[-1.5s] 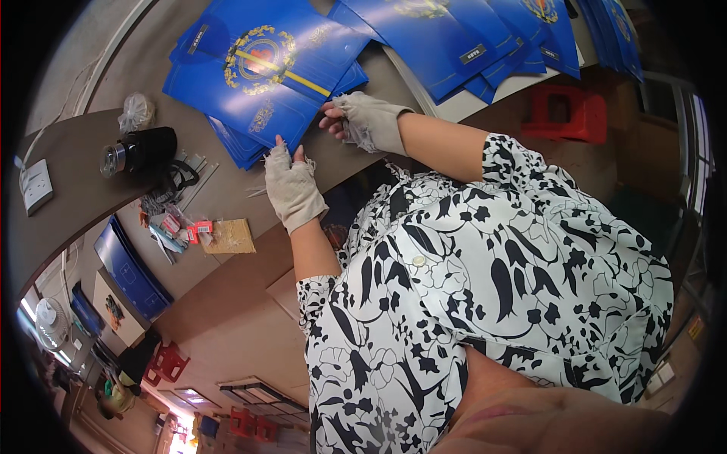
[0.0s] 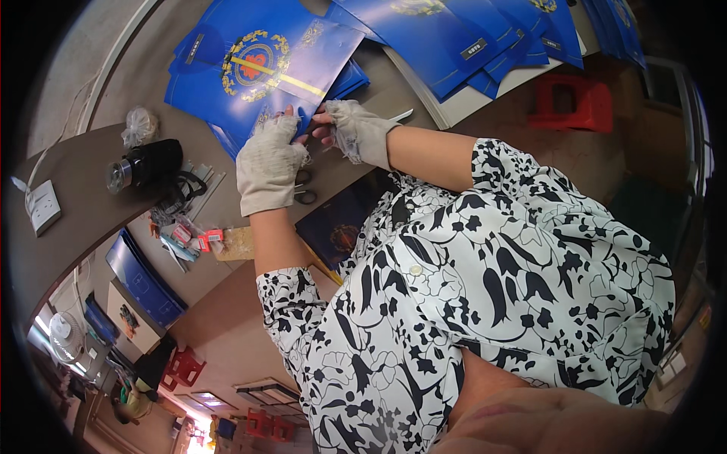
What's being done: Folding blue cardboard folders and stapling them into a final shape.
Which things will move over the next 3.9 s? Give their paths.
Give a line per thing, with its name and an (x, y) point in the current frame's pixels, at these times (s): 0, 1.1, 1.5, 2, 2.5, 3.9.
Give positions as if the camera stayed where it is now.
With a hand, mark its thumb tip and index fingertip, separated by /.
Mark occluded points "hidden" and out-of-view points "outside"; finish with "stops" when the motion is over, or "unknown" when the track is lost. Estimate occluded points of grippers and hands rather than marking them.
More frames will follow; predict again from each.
left hand: (296, 136)/(290, 110) (299, 124)/(288, 99) (302, 124)/(296, 110) (312, 137)/(309, 121) (328, 135)/(325, 119) (309, 146)/(305, 145)
right hand: (316, 117)/(314, 117) (309, 110)/(311, 116) (307, 107)/(307, 113) (311, 111)/(310, 114) (326, 98)/(326, 106) (328, 89)/(332, 98)

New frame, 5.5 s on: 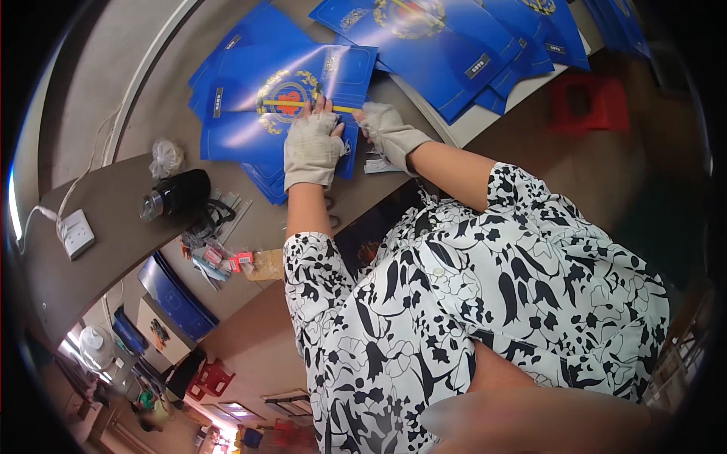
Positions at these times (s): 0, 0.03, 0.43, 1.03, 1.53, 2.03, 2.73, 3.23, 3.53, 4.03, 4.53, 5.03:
blue cardboard folder with gold emblem and yellow stripe: (291, 104) (292, 104) (290, 106) (289, 104) (275, 116) (291, 108) (295, 109) (294, 120) (295, 122) (305, 129) (295, 137) (303, 133)
left hand: (337, 127)/(327, 103) (338, 127)/(328, 101) (342, 133)/(327, 103) (321, 118)/(302, 93) (251, 118)/(225, 123) (253, 102)/(228, 105) (273, 103)/(250, 105) (343, 116)/(325, 91) (303, 97)/(273, 86) (318, 100)/(303, 83) (297, 89)/(279, 70) (279, 68)/(262, 55)
right hand: (349, 114)/(352, 120) (352, 112)/(354, 120) (355, 118)/(360, 127) (349, 112)/(354, 118) (345, 131)/(351, 134) (355, 128)/(365, 135) (355, 139)/(363, 143) (358, 142)/(367, 149) (363, 149)/(370, 157) (372, 160)/(378, 168) (365, 170)/(375, 175) (375, 172)/(383, 174)

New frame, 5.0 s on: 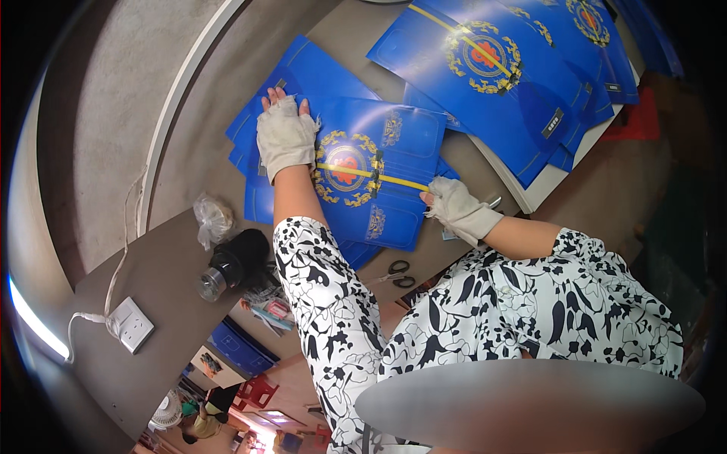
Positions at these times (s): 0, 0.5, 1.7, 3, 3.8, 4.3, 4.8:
blue cardboard folder with gold emblem and yellow stripe: (345, 170) (347, 169) (348, 169) (321, 161) (331, 156) (332, 155) (346, 163)
light blue plier stapler: (456, 232) (456, 232) (456, 232) (458, 233) (436, 242) (435, 232) (487, 193)
left hand: (302, 102)/(278, 89) (297, 94)/(272, 84) (397, 177)/(377, 156) (380, 216)/(373, 210) (393, 210)/(379, 202) (395, 212)/(380, 200) (292, 261)/(288, 255)
right hand: (423, 198)/(430, 198) (429, 192)/(433, 193) (419, 185)/(426, 193) (454, 197)/(451, 178) (426, 208)/(424, 199) (424, 209)/(426, 188) (467, 176)/(462, 165)

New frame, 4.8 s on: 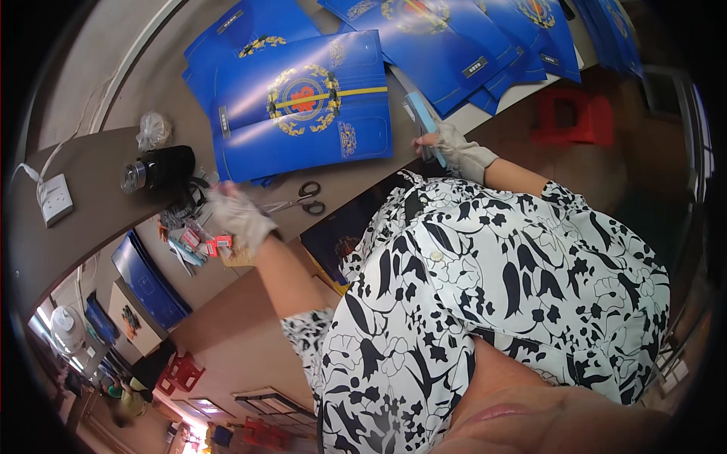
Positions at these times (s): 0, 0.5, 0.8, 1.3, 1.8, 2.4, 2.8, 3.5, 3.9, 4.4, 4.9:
blue cardboard folder with gold emblem and yellow stripe: (301, 106) (300, 108) (264, 101) (279, 98) (285, 95) (298, 86) (298, 83) (299, 81) (298, 79) (294, 83) (287, 79)
light blue plier stapler: (427, 123) (418, 95) (401, 108) (383, 131) (390, 122) (366, 151) (364, 152) (364, 150) (365, 149) (365, 147) (370, 143)
left hand: (218, 187)/(217, 182) (225, 174)/(223, 170) (294, 172)/(290, 168) (341, 136)/(344, 140) (277, 189)/(289, 183) (321, 164)/(316, 165) (327, 161)/(322, 163) (333, 153)/(330, 156) (330, 151)/(328, 152) (330, 150)/(328, 151) (309, 153)/(308, 155)
right hand: (419, 142)/(416, 134) (406, 113)/(404, 97) (394, 129)/(402, 114) (379, 152)/(391, 137) (389, 137)/(393, 134) (368, 171)/(372, 152) (366, 172)/(372, 153) (368, 173)/(371, 158) (363, 172)/(370, 154) (368, 152)/(366, 153) (377, 166)/(382, 154)

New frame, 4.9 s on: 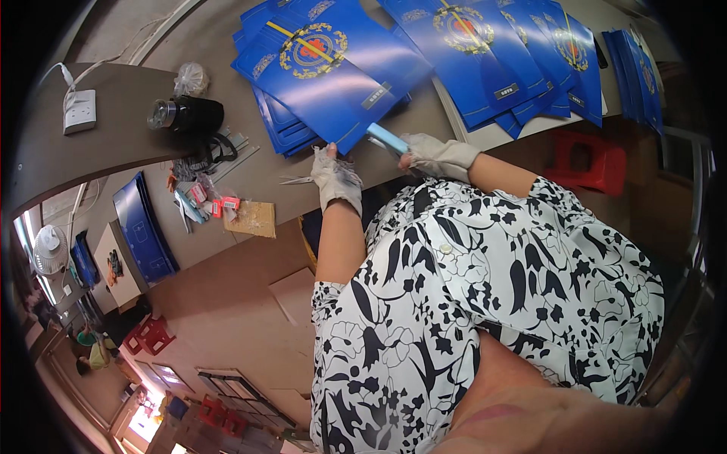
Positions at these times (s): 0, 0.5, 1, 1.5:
blue cardboard folder with gold emblem and yellow stripe: (327, 66) (323, 65) (302, 72) (302, 72)
light blue plier stapler: (394, 143) (414, 139) (387, 145) (369, 148)
left hand: (332, 142)/(331, 144) (332, 139)/(322, 137) (394, 168)/(400, 152) (359, 142)/(368, 140)
right hand: (396, 167)/(402, 157) (421, 163)/(404, 157) (395, 164)/(358, 109) (382, 153)/(361, 100)

